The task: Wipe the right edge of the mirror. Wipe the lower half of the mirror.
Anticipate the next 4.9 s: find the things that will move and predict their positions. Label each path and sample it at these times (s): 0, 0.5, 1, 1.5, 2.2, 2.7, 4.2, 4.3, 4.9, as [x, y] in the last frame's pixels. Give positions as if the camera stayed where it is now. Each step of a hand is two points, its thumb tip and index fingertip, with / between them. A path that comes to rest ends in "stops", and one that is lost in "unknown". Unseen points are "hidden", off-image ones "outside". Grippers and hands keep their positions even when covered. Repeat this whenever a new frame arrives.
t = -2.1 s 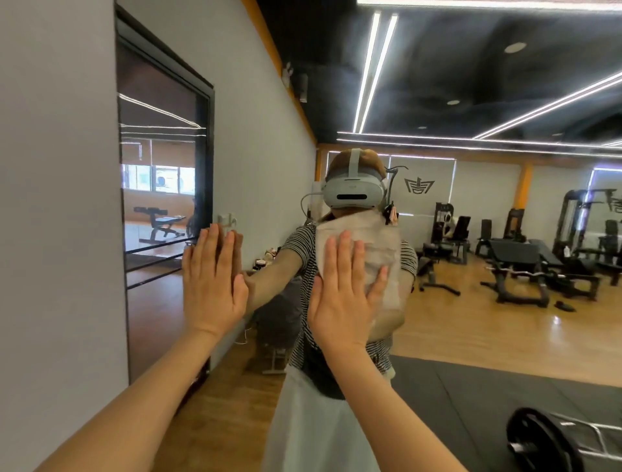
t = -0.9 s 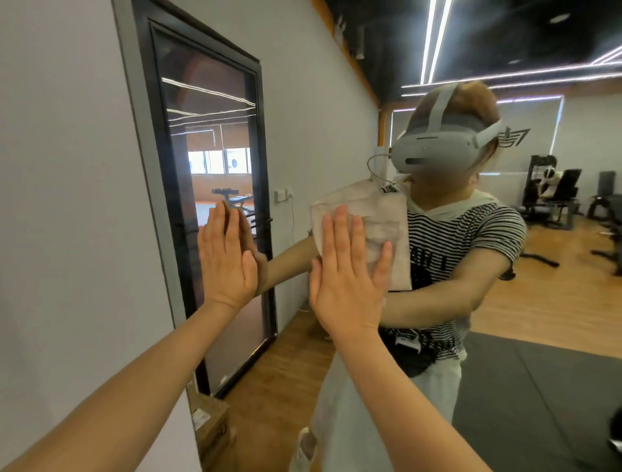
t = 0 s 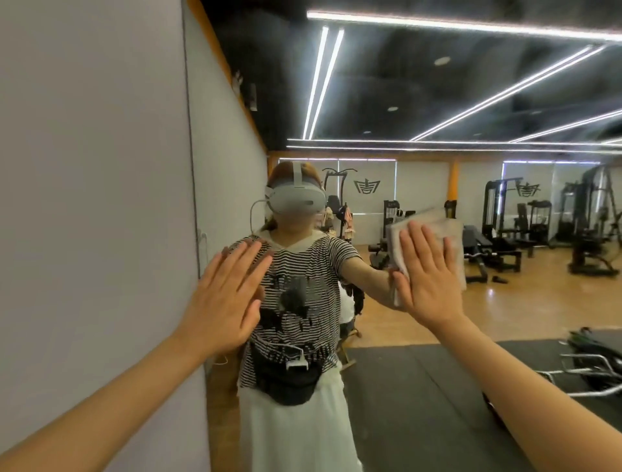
white cleaning cloth: [427, 257] [417, 260] [307, 275] [253, 255] [253, 222] [230, 312] [226, 334] stops
left hand: [267, 295]/[272, 246] [222, 275]/[206, 225] [222, 274]/[211, 226] [172, 279]/[162, 233] [168, 278]/[161, 231] [169, 278]/[159, 231] [237, 373]/[240, 323] [245, 366]/[245, 315] [248, 343]/[224, 301]
right hand: [394, 262]/[404, 222] [391, 261]/[411, 228] [280, 276]/[294, 238] [233, 251]/[258, 218] [227, 230]/[233, 189] [201, 328]/[202, 290] [364, 376]/[371, 332] [394, 363]/[402, 320] [443, 333]/[447, 296]

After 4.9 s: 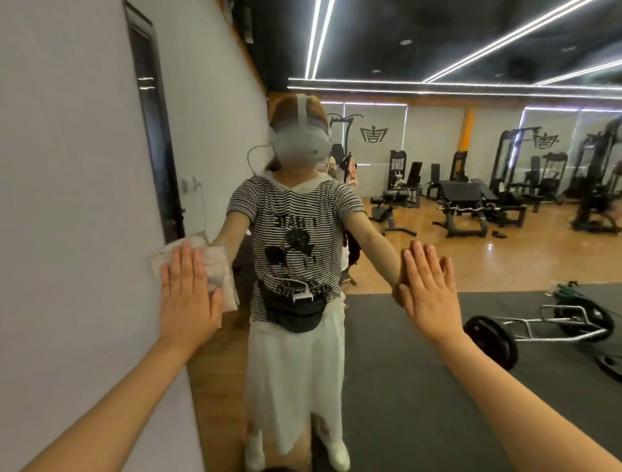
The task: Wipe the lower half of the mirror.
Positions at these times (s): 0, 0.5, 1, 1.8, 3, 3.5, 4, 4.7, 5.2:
white cleaning cloth: [196, 275] [191, 276] [249, 283] [227, 280] [325, 280] [322, 281] [324, 284] [365, 278] [465, 280]
left hand: [216, 284]/[190, 244] [212, 278]/[181, 250] [269, 286]/[246, 249] [251, 282]/[218, 249] [347, 286]/[325, 254] [343, 289]/[317, 256] [344, 289]/[312, 261] [386, 285]/[364, 253] [476, 286]/[469, 254]
right hand: [403, 279]/[411, 244] [400, 280]/[409, 247] [399, 281]/[409, 248] [398, 282]/[409, 250] [405, 282]/[408, 249] [548, 287]/[550, 250] [558, 275]/[571, 245] [555, 275]/[567, 245] [553, 276]/[566, 246]

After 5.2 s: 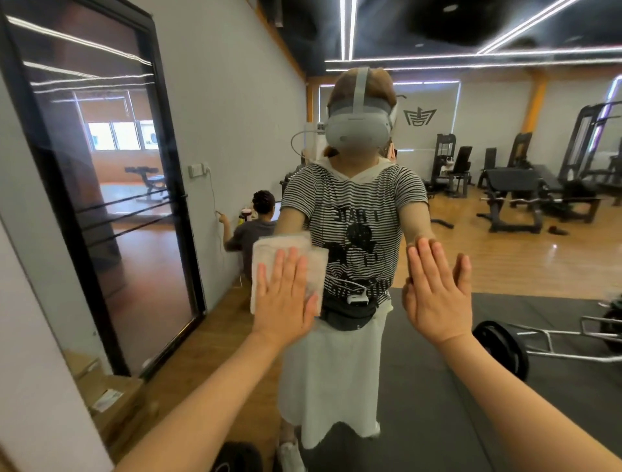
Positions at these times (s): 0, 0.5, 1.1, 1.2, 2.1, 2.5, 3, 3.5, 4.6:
white cleaning cloth: [289, 274] [226, 268] [334, 278] [334, 277] [334, 280] [334, 283] [331, 281] [442, 282] [430, 274]
left hand: [310, 283]/[293, 245] [247, 269]/[214, 242] [356, 289]/[341, 249] [356, 290]/[341, 250] [354, 293]/[346, 251] [355, 293]/[335, 253] [341, 275]/[306, 252] [456, 276]/[420, 253] [446, 265]/[399, 252]
right hand: [409, 277]/[415, 242] [409, 278]/[415, 242] [410, 279]/[416, 243] [409, 279]/[416, 243] [494, 300]/[494, 257] [605, 298]/[616, 255] [591, 297]/[612, 258] stops

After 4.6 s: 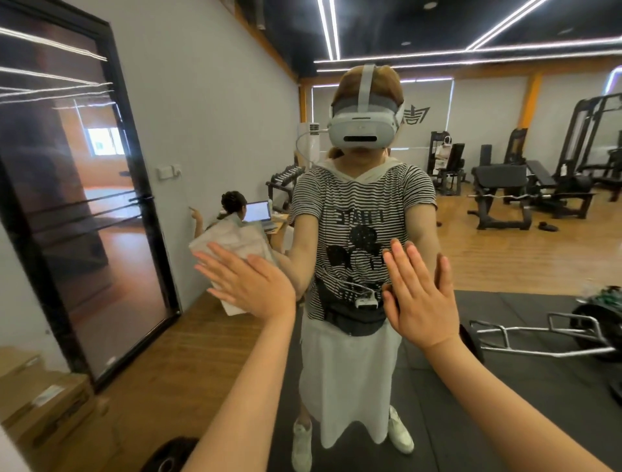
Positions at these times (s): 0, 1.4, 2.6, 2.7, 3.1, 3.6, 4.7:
white cleaning cloth: [234, 263] [310, 269] [380, 267] [431, 264] [371, 255] [436, 260] [510, 276]
left hand: [243, 254]/[209, 242] [323, 282]/[292, 246] [396, 258]/[354, 238] [440, 262]/[402, 234] [385, 255]/[353, 223] [447, 271]/[441, 227] [520, 283]/[501, 246]
right hand: [385, 284]/[389, 247] [561, 295]/[590, 244] [553, 294]/[591, 249] stops

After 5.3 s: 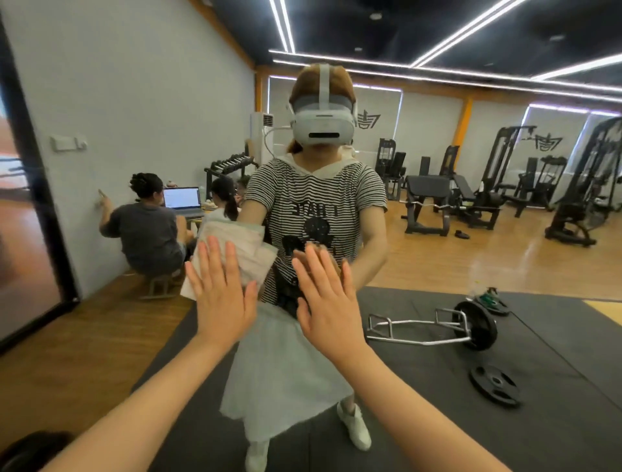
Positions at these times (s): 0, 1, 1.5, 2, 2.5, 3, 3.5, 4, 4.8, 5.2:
white cleaning cloth: [228, 261] [226, 262] [265, 262] [291, 268] [251, 265] [313, 267] [342, 275] stops
left hand: [249, 272]/[223, 236] [236, 257]/[203, 235] [276, 263]/[248, 236] [303, 264]/[268, 245] [269, 260]/[229, 244] [324, 275]/[305, 243] [351, 274]/[321, 249] [359, 285]/[330, 256] [362, 290]/[331, 256] [358, 286]/[322, 255]
right hand: [301, 293]/[299, 251] [414, 289]/[426, 253] [414, 288]/[427, 253] [413, 289]/[425, 255] [415, 289]/[427, 255] [415, 289]/[427, 255] [414, 290]/[426, 256] [430, 308]/[429, 268] [521, 316]/[555, 274] [522, 314]/[556, 276]

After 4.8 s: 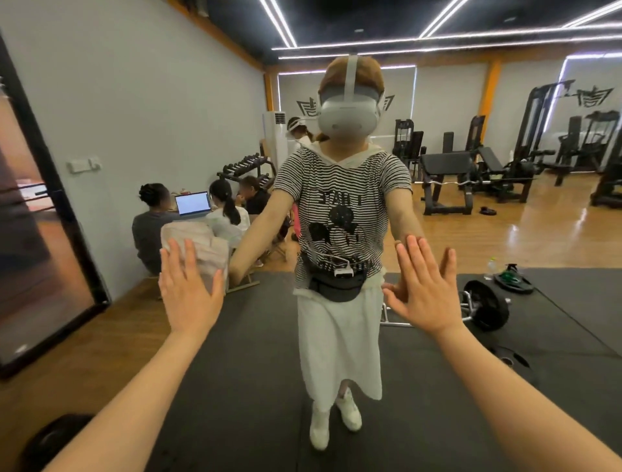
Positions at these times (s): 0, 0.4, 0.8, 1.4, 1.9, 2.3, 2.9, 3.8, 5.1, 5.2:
white cleaning cloth: [194, 260] [194, 258] [214, 256] [197, 250] [228, 237] [324, 259] [327, 260] [344, 261] [348, 266] [348, 266]
left hand: [218, 267]/[184, 238] [210, 263]/[180, 238] [226, 248]/[197, 239] [212, 240]/[176, 231] [253, 236]/[217, 219] [336, 260]/[306, 235] [332, 257]/[298, 240] [358, 266]/[329, 242] [367, 269]/[338, 246] [368, 269]/[337, 248]
right hand: [384, 282]/[400, 236] [384, 280]/[401, 238] [385, 282]/[400, 240] [387, 281]/[401, 240] [388, 281]/[401, 241] [387, 280]/[401, 241] [388, 281]/[401, 241] [395, 280]/[400, 242] [490, 296]/[499, 251] [529, 290]/[546, 245]

